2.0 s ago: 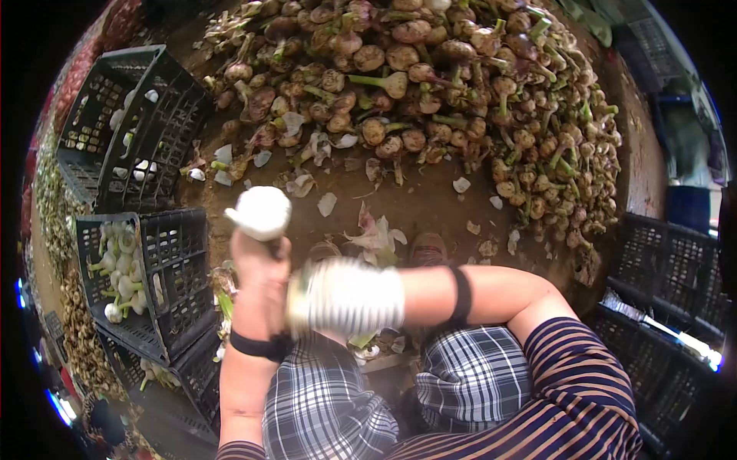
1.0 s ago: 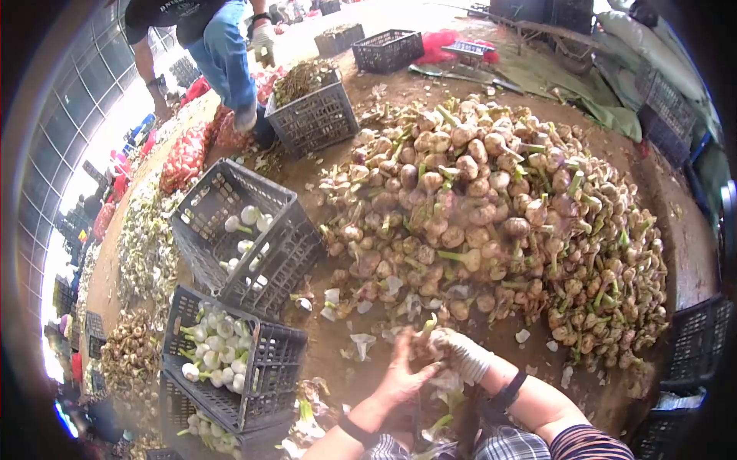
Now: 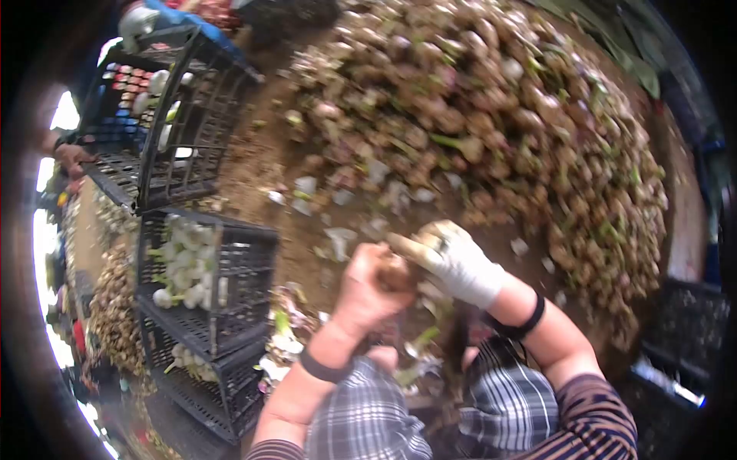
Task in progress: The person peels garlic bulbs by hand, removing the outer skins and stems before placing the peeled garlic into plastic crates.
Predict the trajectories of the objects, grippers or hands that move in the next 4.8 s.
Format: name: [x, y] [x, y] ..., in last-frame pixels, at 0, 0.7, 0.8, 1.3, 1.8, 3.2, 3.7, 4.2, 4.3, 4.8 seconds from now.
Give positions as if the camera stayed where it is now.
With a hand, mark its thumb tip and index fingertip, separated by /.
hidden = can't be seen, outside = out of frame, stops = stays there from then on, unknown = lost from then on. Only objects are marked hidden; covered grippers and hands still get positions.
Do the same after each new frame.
garlic bulb with green stem: [394, 273] [395, 255] [382, 255] [397, 247] [399, 254] [385, 257] [391, 262] [389, 263] [396, 265] [393, 268]
left hand: [403, 287]/[393, 267] [387, 251]/[394, 249] [395, 253]/[377, 239] [394, 258]/[399, 235] [415, 271]/[395, 232] [377, 272]/[376, 229] [405, 278]/[377, 225] [402, 281]/[381, 238] [402, 283]/[390, 239] [409, 281]/[396, 245]
right hand: [419, 268]/[390, 238] [411, 252]/[395, 221] [410, 242]/[416, 193] [422, 218]/[412, 223] [419, 238]/[408, 236] [453, 216]/[457, 212] [414, 250]/[413, 231] [414, 253]/[413, 239] [425, 234]/[423, 217] [442, 228]/[439, 218]

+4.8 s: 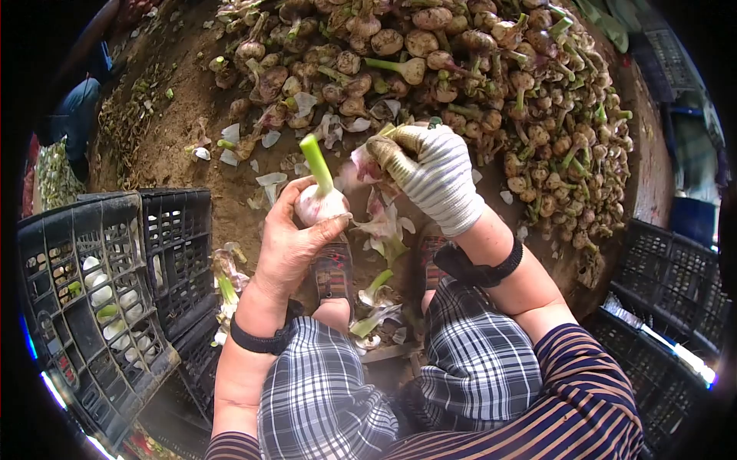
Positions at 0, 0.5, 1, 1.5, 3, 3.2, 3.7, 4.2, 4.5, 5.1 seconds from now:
garlic bulb with green stem: [322, 208] [335, 212] [335, 207] [321, 177] [294, 197] [304, 186] [301, 185] [320, 185] [314, 199] [318, 199]
left hand: [342, 222]/[324, 181] [365, 228]/[330, 187] [343, 212]/[341, 184] [313, 190]/[306, 163] [254, 180]/[281, 155] [285, 177]/[289, 149] [282, 180]/[275, 156] [300, 189]/[305, 165] [310, 185]/[309, 168] [312, 193]/[311, 160]
right hand: [377, 153]/[373, 141] [339, 199]/[330, 182] [343, 180]/[320, 171] [347, 165]/[339, 156] [358, 162]/[362, 145] [326, 206]/[347, 188] [313, 206]/[330, 193] [335, 206]/[325, 156] [328, 220]/[310, 171] [333, 206]/[343, 179]

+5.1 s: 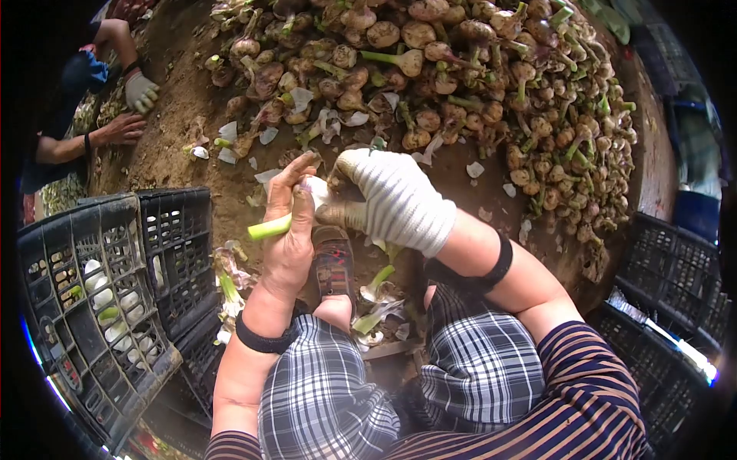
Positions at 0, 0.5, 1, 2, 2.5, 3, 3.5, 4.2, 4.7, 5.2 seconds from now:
garlic bulb with green stem: [312, 195] [322, 210] [289, 194] [288, 210] [331, 240] hidden hidden [315, 237] [304, 249] [307, 227]
tan garlic bulb with green stem: [416, 139] [416, 139] [418, 129] [421, 119] [327, 195] [318, 198] [319, 201] [315, 180] [323, 207] [329, 190]
left hand: [305, 190]/[305, 156] [303, 188]/[283, 141] [256, 181]/[281, 173] [259, 178]/[273, 185] [357, 213]/[331, 168] [347, 211]/[320, 175] [342, 221]/[313, 184] [273, 179]/[325, 176] [308, 218]/[319, 170] [310, 200]/[306, 184]
right hand: [328, 202]/[338, 175] [330, 207]/[330, 185] [377, 128]/[371, 122] [401, 134]/[412, 109] [392, 113]/[399, 82] [361, 166]/[343, 111] [347, 215]/[309, 165] [329, 152]/[325, 157] [355, 159]/[344, 162] [377, 133]/[378, 112]

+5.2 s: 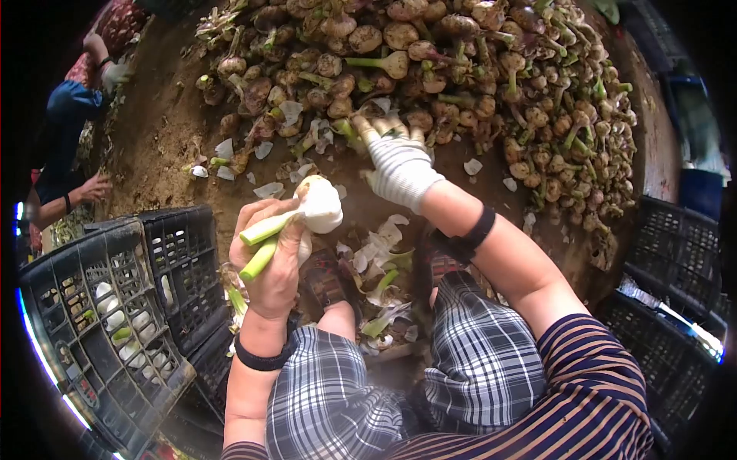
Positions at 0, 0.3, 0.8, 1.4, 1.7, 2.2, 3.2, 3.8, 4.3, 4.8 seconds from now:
garlic bulb with green stem: [298, 244] [288, 243] [272, 241] [285, 236] [266, 256] [312, 250] hidden [320, 268] [323, 275] hidden
tan garlic bulb with green stem: [318, 205] [304, 195] [287, 189] [290, 185] [256, 222] [341, 216] [343, 236] [337, 242] [344, 255] hidden
purplish garlic bulb with green stem: [420, 120] [420, 120] [420, 120] [420, 120] [420, 120] [391, 135] [315, 215] [308, 213] [315, 221] [306, 204]
left hand: [298, 217]/[294, 202] [305, 214]/[297, 199] [237, 209]/[246, 189] [249, 197]/[281, 182] [216, 210]/[256, 175] [277, 196]/[306, 217] [345, 232]/[310, 192] [333, 225]/[314, 201] [336, 229]/[325, 213] [343, 215]/[293, 185]
right hand: [365, 141]/[364, 119] [325, 204]/[325, 186] [379, 125]/[391, 121] [324, 149]/[321, 152] [328, 205]/[329, 193] [395, 143]/[397, 123] [326, 195]/[296, 148] [343, 211]/[294, 178] [343, 222]/[306, 199] [330, 177]/[320, 171]

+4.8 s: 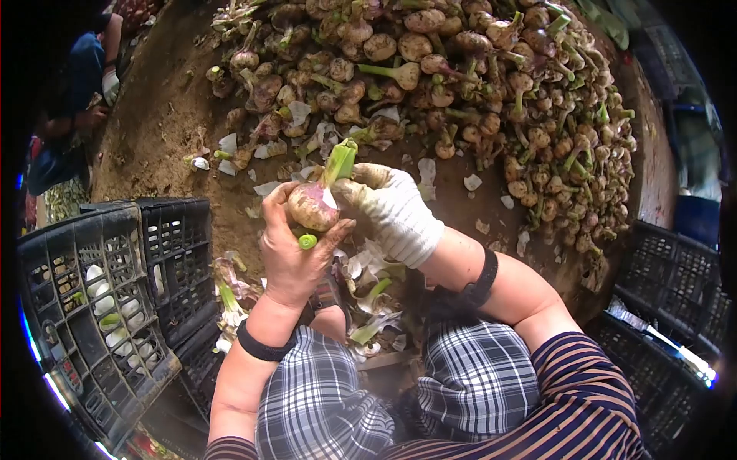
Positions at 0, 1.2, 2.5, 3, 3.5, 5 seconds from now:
garlic bulb with green stem: hidden hidden hidden [275, 295] [221, 291] hidden
purplish garlic bulb with green stem: [312, 206] [348, 155] [266, 223] [244, 244] [179, 241] hidden
left hand: [347, 220]/[299, 185] [336, 225]/[320, 200] [276, 237]/[253, 249] [203, 247]/[244, 217] [157, 256]/[184, 224] [325, 201]/[314, 178]
right hand: [337, 181]/[327, 174] [348, 195]/[345, 200] [297, 248]/[308, 203] [341, 177]/[361, 170] [297, 234]/[301, 257] [440, 148]/[450, 126]

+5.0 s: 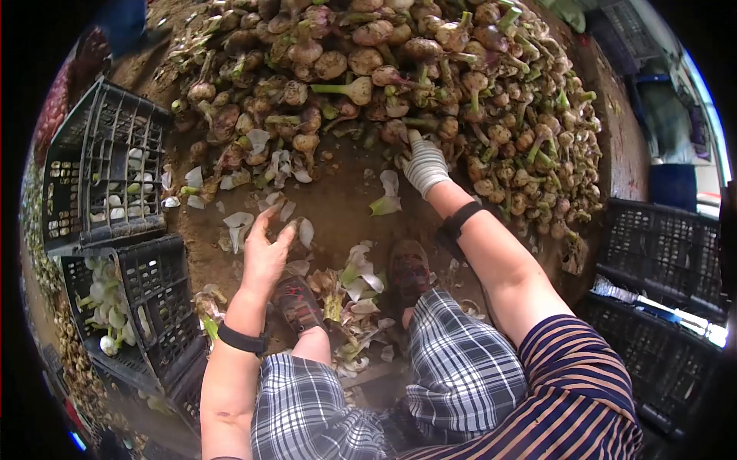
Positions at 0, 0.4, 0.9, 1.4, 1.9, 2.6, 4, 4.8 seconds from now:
small garlic bulb with thin stem: [411, 145] [306, 218] [270, 234] [269, 241] [278, 237] [264, 240] [271, 243] [266, 255]
left hand: [292, 226]/[279, 205] [324, 228]/[308, 191] [289, 241]/[268, 215] [278, 257]/[264, 220] [290, 253]/[274, 220] [274, 240]/[269, 229] [290, 258]/[276, 214] [253, 270]/[269, 221]
right hand: [400, 158]/[408, 135] [321, 192]/[320, 170] [296, 179]/[296, 146] [296, 236]/[251, 202] [299, 225]/[258, 192] [285, 233]/[244, 203] [284, 229]/[278, 218] [286, 223]/[276, 220]

